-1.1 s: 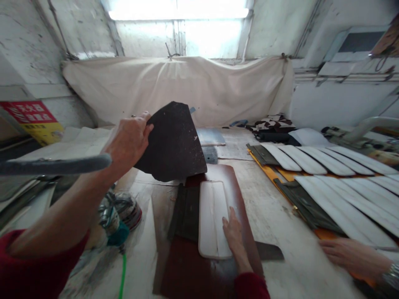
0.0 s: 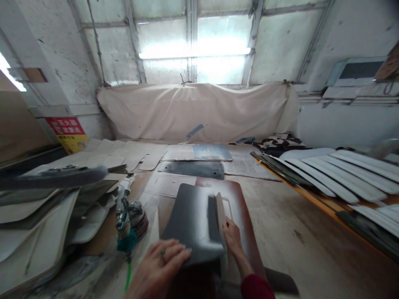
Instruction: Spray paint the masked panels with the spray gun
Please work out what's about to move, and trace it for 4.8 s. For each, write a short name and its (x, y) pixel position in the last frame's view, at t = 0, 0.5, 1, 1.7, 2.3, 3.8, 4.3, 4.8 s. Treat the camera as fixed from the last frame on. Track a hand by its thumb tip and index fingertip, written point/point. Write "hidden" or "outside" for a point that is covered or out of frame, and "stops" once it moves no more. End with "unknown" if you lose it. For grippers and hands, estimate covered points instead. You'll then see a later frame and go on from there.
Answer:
black masking sheet: (192, 226) (182, 242) (176, 254) (188, 244) stops
large white paper sheet: (305, 154) (305, 154) (305, 154) (305, 154) outside hidden (382, 211) (382, 211)
right hand: (226, 222)/(222, 226) (210, 222)/(209, 220) (232, 266)/(237, 253) (270, 291)/(266, 289) outside/(313, 287) unknown

